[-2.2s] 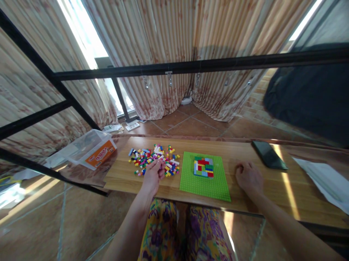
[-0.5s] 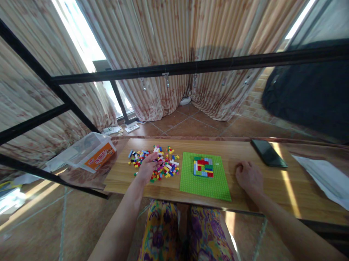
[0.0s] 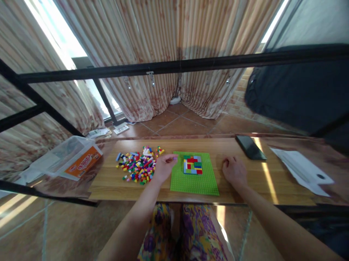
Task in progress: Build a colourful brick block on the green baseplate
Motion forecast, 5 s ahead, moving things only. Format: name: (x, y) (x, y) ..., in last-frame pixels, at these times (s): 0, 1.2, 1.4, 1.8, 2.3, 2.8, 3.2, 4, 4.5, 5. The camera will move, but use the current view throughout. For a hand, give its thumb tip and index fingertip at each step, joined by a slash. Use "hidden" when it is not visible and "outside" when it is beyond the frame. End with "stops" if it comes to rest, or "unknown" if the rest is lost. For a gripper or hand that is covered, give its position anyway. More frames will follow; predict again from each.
small green brick: (174, 158) (188, 156) (188, 157) (188, 156) (188, 156) stops
left hand: (177, 160)/(178, 157) (192, 157)/(195, 156) (193, 158)/(194, 157) (190, 157)/(194, 157) (191, 156)/(194, 157) (189, 155)/(192, 153) (175, 178)/(179, 174) (171, 184)/(175, 183) stops
right hand: (227, 162)/(225, 162) (227, 162)/(225, 162) (227, 161)/(225, 162) (227, 161)/(225, 162) (227, 162)/(225, 162) (227, 161)/(225, 162) (227, 162)/(225, 162) (227, 162)/(225, 162) (198, 155)/(197, 153) (181, 162)/(185, 157)

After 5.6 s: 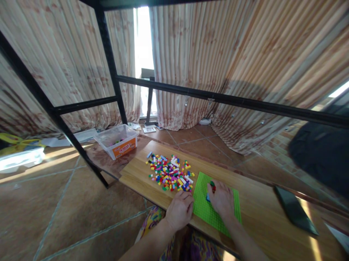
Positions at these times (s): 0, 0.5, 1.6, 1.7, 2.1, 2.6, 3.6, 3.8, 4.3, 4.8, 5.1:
left hand: (192, 203)/(196, 205) (192, 204)/(196, 206) (150, 157)/(155, 154) (151, 157)/(155, 154) (153, 156)/(154, 155) (168, 170)/(167, 163) (170, 168)/(170, 167) (171, 168)/(171, 168) (170, 165)/(171, 163) (169, 161)/(171, 161) (165, 160)/(167, 160)

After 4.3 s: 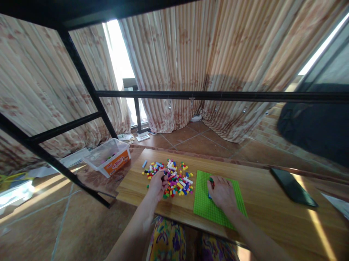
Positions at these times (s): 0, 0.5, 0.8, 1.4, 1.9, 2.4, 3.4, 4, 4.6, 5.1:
long light blue brick: (145, 165) (145, 165) (145, 165) (145, 165) (145, 165) (145, 165) (144, 172) (147, 181) (169, 188) (147, 174)
left hand: (166, 172)/(167, 170) (164, 168)/(166, 168) (160, 168)/(162, 167) (158, 169)/(163, 166) (164, 172)/(166, 173) (142, 161)/(142, 162) (147, 170)/(150, 171) (148, 183)/(151, 185) (175, 193)/(175, 194) (153, 178)/(150, 175)

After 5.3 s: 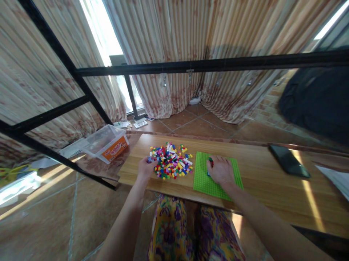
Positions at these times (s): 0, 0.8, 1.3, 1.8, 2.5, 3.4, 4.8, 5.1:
long light blue brick: (150, 158) (178, 171) (200, 162) (204, 159) (202, 159) (204, 159) (208, 168) (215, 168)
left hand: (157, 161)/(155, 160) (180, 171)/(176, 172) (208, 164)/(204, 164) (208, 163)/(210, 158) (209, 160)/(208, 163) (209, 160)/(206, 165) (208, 174)/(208, 170) (216, 172)/(215, 170)
right hand: (209, 161)/(210, 159) (212, 158)/(209, 158) (246, 168)/(241, 166) (247, 172)/(242, 170) stops

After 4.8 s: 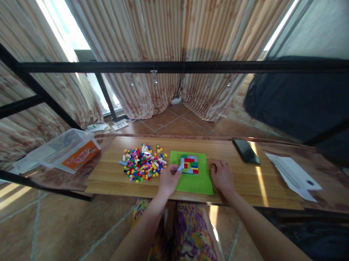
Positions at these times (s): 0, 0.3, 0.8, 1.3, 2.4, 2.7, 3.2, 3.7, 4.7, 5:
long light blue brick: (181, 167) (187, 166) stops
left hand: (180, 172)/(180, 169) (187, 170)/(187, 167) (191, 172)/(190, 165) (192, 172)/(191, 163) (191, 171)/(193, 166) (190, 172)/(192, 167) (169, 164)/(172, 160) (163, 162)/(166, 162) (156, 155)/(154, 153) (154, 159)/(150, 153)

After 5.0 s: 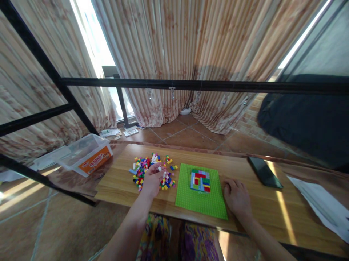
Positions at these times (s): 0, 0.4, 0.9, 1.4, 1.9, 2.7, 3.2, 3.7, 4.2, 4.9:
long white brick: (160, 168) (157, 164) (158, 165) (153, 164) (153, 167) (154, 167) (155, 165) (188, 178) (200, 200) hidden
left hand: (166, 170)/(161, 164) (162, 165)/(160, 160) (161, 165)/(158, 162) (158, 166)/(155, 166) (158, 170)/(157, 162) (154, 167)/(157, 167) (159, 166)/(156, 163) (192, 177)/(191, 172) (191, 180)/(194, 175) (199, 254)/(205, 246)

